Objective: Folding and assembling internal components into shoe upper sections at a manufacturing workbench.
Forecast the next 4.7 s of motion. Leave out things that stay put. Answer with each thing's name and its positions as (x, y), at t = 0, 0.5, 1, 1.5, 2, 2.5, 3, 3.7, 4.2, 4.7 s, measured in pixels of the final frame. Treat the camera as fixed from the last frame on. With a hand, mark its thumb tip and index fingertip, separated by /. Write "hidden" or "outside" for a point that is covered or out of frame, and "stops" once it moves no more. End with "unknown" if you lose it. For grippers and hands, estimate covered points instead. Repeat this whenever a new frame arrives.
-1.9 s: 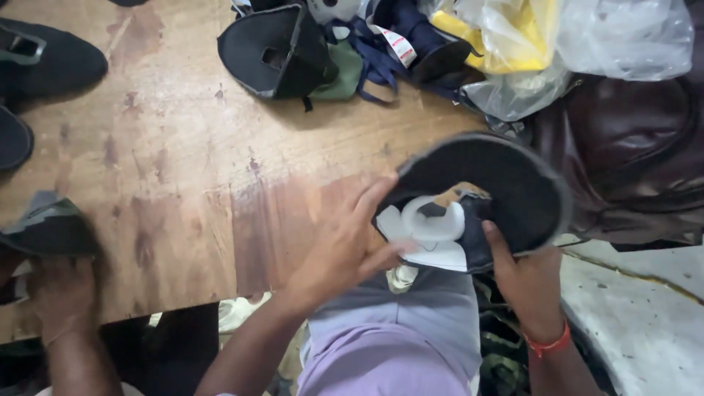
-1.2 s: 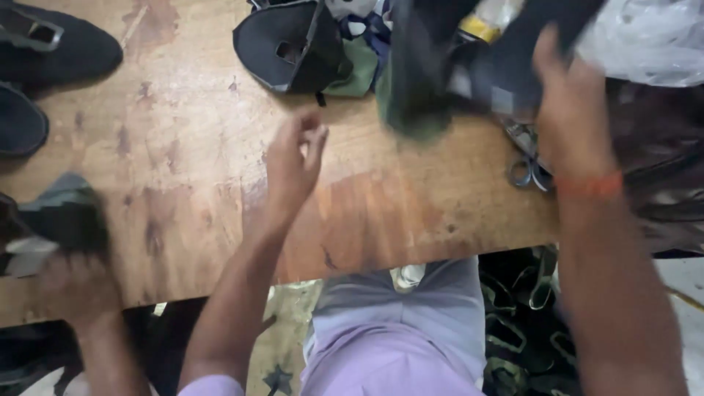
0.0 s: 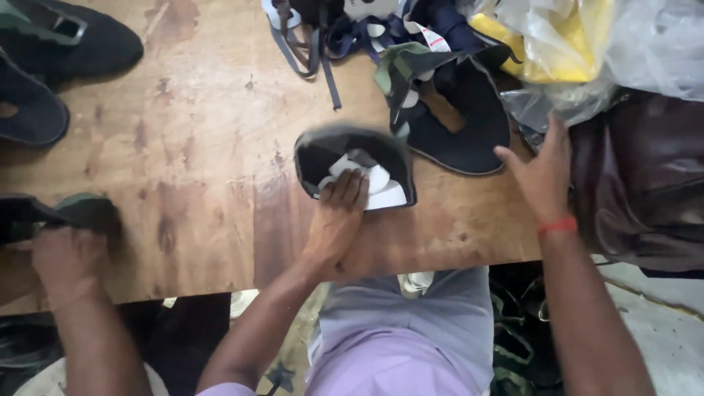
black and green shoe upper: (445, 108) (429, 122) (459, 10) (463, 25) stops
black and green shoe upper: (355, 165) (317, 185) (322, 187) (412, 210) (449, 201) (477, 221) (424, 130) (472, 162) stops
left hand: (355, 206)/(361, 178) (354, 224)/(353, 196) (360, 229)/(355, 194) (387, 238)/(400, 218) (402, 247)/(428, 203) (420, 247)/(439, 208) (436, 185)/(457, 150) (444, 204)/(449, 190) (430, 209)/(441, 195) (464, 226)/(463, 198)
right hand: (501, 152)/(558, 117) (465, 147)/(487, 132) (534, 7)/(529, 14) (455, 258)/(451, 222) (533, 303)/(538, 248) (498, 288)/(516, 243) (457, 239)/(463, 219) (463, 190)/(472, 174) (463, 197)/(477, 189) (467, 194)/(469, 189)

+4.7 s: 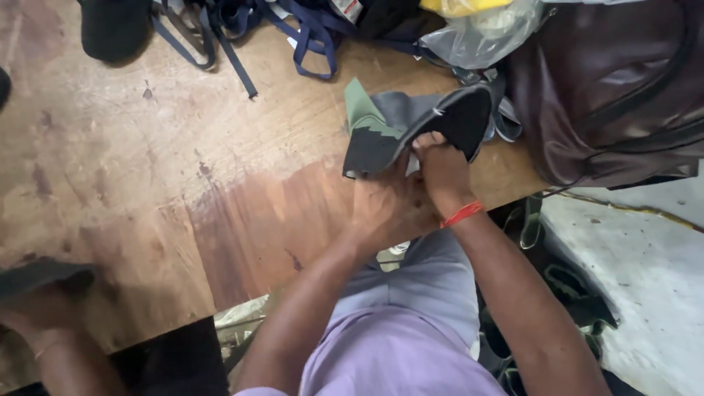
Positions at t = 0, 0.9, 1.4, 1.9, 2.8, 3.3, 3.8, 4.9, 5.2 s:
black and green shoe upper: (416, 126) (420, 111) (399, 150) (409, 159) (387, 125) (384, 130) (413, 130) (401, 137) (408, 145)
left hand: (420, 191)/(414, 162) (408, 178)/(398, 156) (407, 188)/(398, 167) (406, 191)/(403, 167) (372, 165)/(382, 155) (374, 179)/(383, 155) (405, 127)/(410, 94) (390, 157)/(391, 141) (411, 192)/(407, 153)
right hand: (418, 156)/(420, 150) (398, 149)/(404, 147) (401, 160)/(399, 134) (402, 189)/(403, 158) (409, 195)/(395, 169) (406, 176)/(407, 170) (426, 161)/(422, 148) (415, 174)/(412, 163) (424, 178)/(419, 153)

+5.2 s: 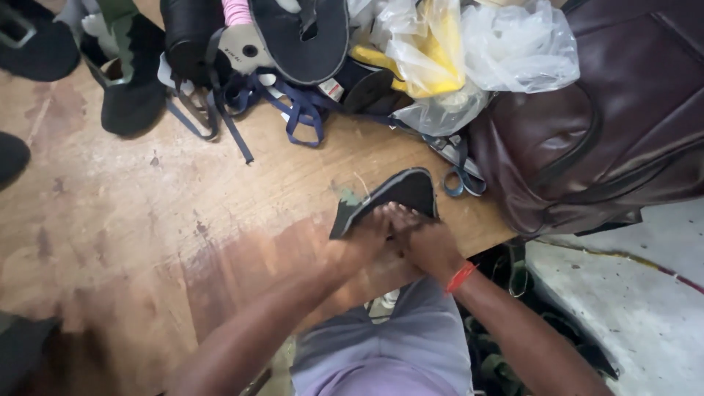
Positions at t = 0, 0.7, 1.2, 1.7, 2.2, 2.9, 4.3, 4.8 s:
black and green shoe upper: (385, 200) (384, 216) (399, 200) (353, 186) (334, 192) (350, 191) (381, 187) (377, 197)
left hand: (391, 243)/(385, 208) (385, 276)/(387, 275) (388, 262)/(381, 260) (354, 225)/(354, 216) (340, 204)/(342, 202) (368, 212)/(362, 198) (390, 204)/(387, 203) (389, 206)/(392, 219)
right hand: (402, 230)/(396, 207) (399, 243)/(394, 226) (419, 222)/(411, 213) (376, 233)/(372, 207) (372, 219)/(375, 207) (379, 202)/(378, 196) (398, 198)/(397, 186) (404, 202)/(402, 191)

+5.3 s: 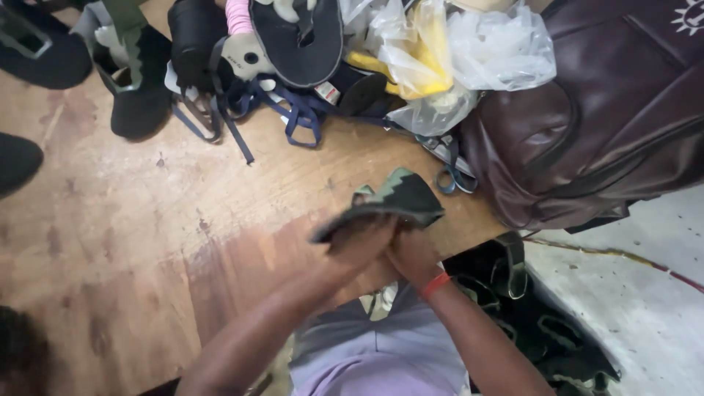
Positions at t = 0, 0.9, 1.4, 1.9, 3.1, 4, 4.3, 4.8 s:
black and green shoe upper: (382, 207) (357, 214) (368, 207) (360, 205) (349, 201) (348, 211) (347, 212) (342, 213)
left hand: (381, 226)/(384, 210) (370, 218)/(375, 191) (378, 215)/(381, 195) (373, 212)/(375, 190) (367, 222)/(372, 209) (357, 230)/(358, 225) (356, 231)/(360, 223) (356, 225)/(361, 215)
right hand: (386, 241)/(387, 230) (392, 228)/(395, 217) (399, 218)/(396, 201) (384, 223)/(383, 204) (380, 216)/(381, 193) (380, 233)/(384, 214) (381, 234)/(381, 221) (385, 232)/(373, 222)

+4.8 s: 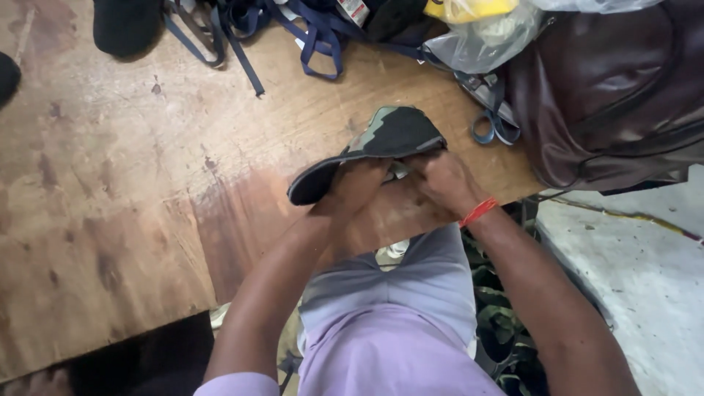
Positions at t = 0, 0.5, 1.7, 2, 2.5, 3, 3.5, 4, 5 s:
black and green shoe upper: (370, 146) (371, 132) (376, 132) (372, 131) (371, 130) (392, 133) (378, 123) (389, 110) (443, 127)
left hand: (384, 162)/(390, 151) (382, 150)/(396, 134) (374, 165)/(384, 141) (374, 167)/(379, 136) (365, 168)/(372, 148) (386, 183)/(387, 152) (399, 184)/(400, 160) (399, 160)/(371, 119) (392, 143)/(394, 133)
right hand: (416, 172)/(403, 159) (414, 168)/(419, 163) (396, 186)/(406, 151) (388, 191)/(399, 150) (377, 201)/(382, 152) (398, 164)/(392, 149) (394, 162)/(384, 144) (415, 170)/(409, 172) (435, 141)/(412, 122)

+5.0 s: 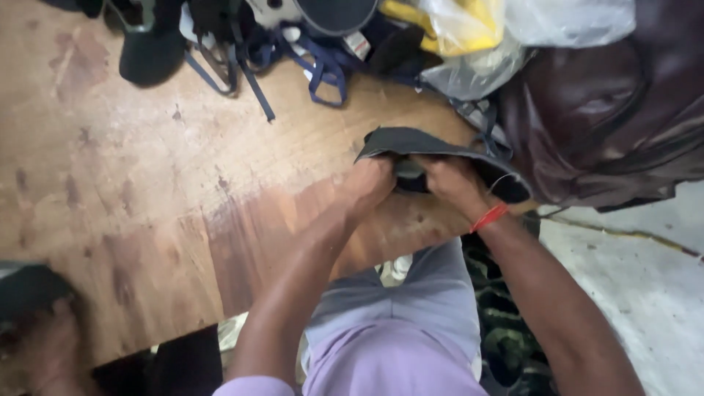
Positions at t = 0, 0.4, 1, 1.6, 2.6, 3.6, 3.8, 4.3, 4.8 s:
black and green shoe upper: (435, 156) (440, 163) (438, 166) (431, 164) (430, 173) (421, 174) (421, 173) (486, 187) (244, 112)
left hand: (388, 171)/(391, 162) (389, 179)/(391, 171) (385, 189)/(398, 175) (396, 187)/(389, 193) (397, 223)/(401, 184) (416, 249)/(406, 214) (417, 247)/(406, 226) (423, 178)/(421, 165) (234, 103)/(227, 100)
right hand: (427, 168)/(405, 151) (420, 164)/(421, 150) (421, 159)/(420, 148) (428, 167)/(424, 157) (429, 196)/(419, 177) (392, 205)/(385, 196) (394, 198)/(379, 184) (369, 216)/(365, 203) (353, 234)/(352, 227)

